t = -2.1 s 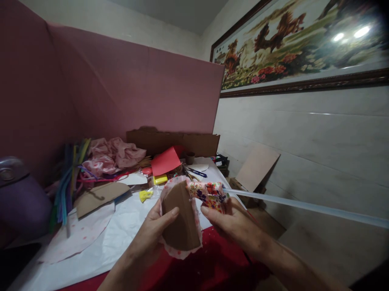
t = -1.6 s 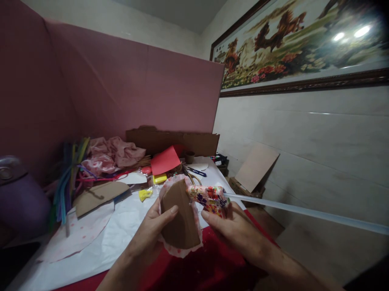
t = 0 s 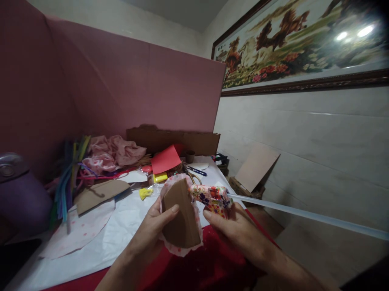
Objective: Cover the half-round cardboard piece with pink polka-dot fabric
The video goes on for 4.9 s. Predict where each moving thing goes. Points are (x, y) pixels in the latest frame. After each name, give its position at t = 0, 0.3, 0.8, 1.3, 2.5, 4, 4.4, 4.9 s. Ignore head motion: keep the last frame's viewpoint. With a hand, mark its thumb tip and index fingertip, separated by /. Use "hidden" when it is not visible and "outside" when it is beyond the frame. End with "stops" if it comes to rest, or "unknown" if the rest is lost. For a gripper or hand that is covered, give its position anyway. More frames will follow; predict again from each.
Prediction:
floral hot glue gun with glue stick: (213, 199) (214, 207) (216, 205) (216, 210) (217, 216) (216, 212) (219, 221) (217, 222)
right hand: (205, 207)/(194, 207) (204, 215)/(194, 219) (207, 214)/(202, 225) (207, 218)/(200, 228) (207, 226)/(199, 222) (206, 221)/(195, 219) (209, 231)/(197, 224) (207, 232)/(196, 228)

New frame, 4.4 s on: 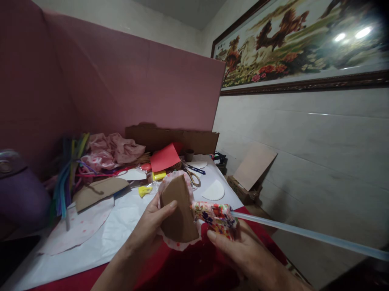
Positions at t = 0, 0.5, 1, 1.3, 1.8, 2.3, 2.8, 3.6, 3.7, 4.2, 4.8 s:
right hand: (207, 226)/(196, 220) (205, 227)/(194, 224) (208, 225)/(196, 223) (208, 226)/(198, 226) (209, 234)/(199, 232) (206, 222)/(200, 229) (210, 232)/(199, 229) (207, 228)/(193, 224) (208, 233)/(194, 222) (207, 225)/(194, 226) (210, 233)/(199, 239)

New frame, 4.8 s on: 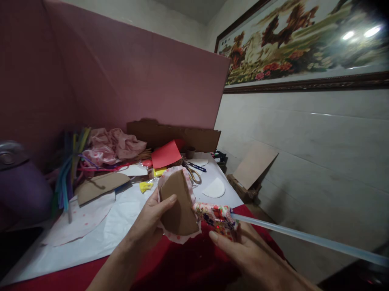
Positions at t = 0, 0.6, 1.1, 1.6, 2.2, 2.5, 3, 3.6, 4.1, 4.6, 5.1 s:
floral hot glue gun with glue stick: (217, 218) (218, 216) (217, 217) (217, 221) (218, 219) (220, 223) (223, 226) (223, 226) (221, 226) (219, 225) (222, 233)
right hand: (212, 228)/(201, 235) (213, 225)/(202, 229) (211, 225)/(198, 226) (211, 231)/(199, 228) (214, 229)/(202, 234) (214, 234)/(201, 229) (217, 239)/(205, 233) (215, 237)/(207, 240) (213, 236)/(204, 233) (212, 235)/(203, 236) (217, 253)/(204, 235)

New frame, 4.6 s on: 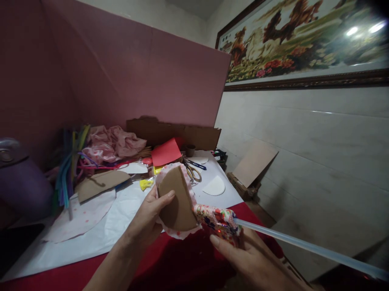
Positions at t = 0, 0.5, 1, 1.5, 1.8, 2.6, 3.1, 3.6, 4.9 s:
floral hot glue gun with glue stick: (219, 222) (222, 230) (224, 230) (224, 227) (225, 231) (221, 224) (223, 227) (226, 229) (226, 234)
right hand: (213, 232)/(204, 233) (217, 249)/(204, 232) (220, 250)/(208, 235) (216, 241)/(203, 227) (221, 247)/(212, 233) (214, 235)/(203, 228) (215, 237)/(204, 221) (218, 242)/(206, 235) (220, 246)/(208, 240)

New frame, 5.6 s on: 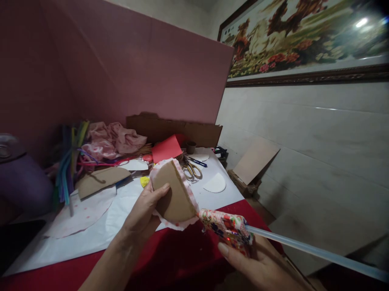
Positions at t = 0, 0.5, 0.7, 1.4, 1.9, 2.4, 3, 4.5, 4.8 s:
half-round cardboard with pink polka-dot fabric: (173, 195) (176, 197) (177, 198) (175, 196) (175, 197) (175, 197) (175, 197) (177, 199) (179, 200)
floral hot glue gun with glue stick: (228, 228) (219, 216) (218, 215) (219, 222) (218, 219) (219, 217) (219, 218) (215, 208) (214, 200)
right hand: (217, 239)/(209, 243) (211, 225)/(197, 214) (211, 226)/(196, 218) (213, 233)/(201, 219) (213, 230)/(200, 225) (211, 227)/(197, 219) (212, 227)/(198, 219) (207, 217)/(195, 216) (207, 212)/(200, 214)

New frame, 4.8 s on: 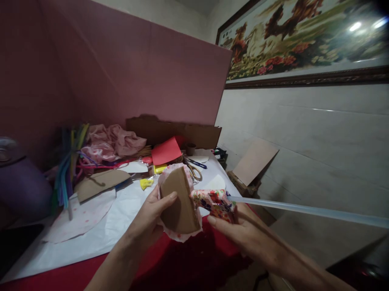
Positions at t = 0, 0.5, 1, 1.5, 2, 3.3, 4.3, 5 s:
floral hot glue gun with glue stick: (215, 203) (213, 188) (212, 176) (212, 176) (212, 177) (218, 185) (215, 178) (215, 184)
left hand: (178, 193)/(174, 173) (181, 195)/(177, 174) (182, 195)/(177, 176) (182, 196)/(179, 176) stops
right hand: (209, 215)/(202, 218) (204, 197)/(202, 204) (207, 188)/(223, 198) (207, 187)/(223, 198) (207, 188)/(224, 199) (212, 196)/(216, 207) (208, 189)/(219, 203) (209, 195)/(220, 208)

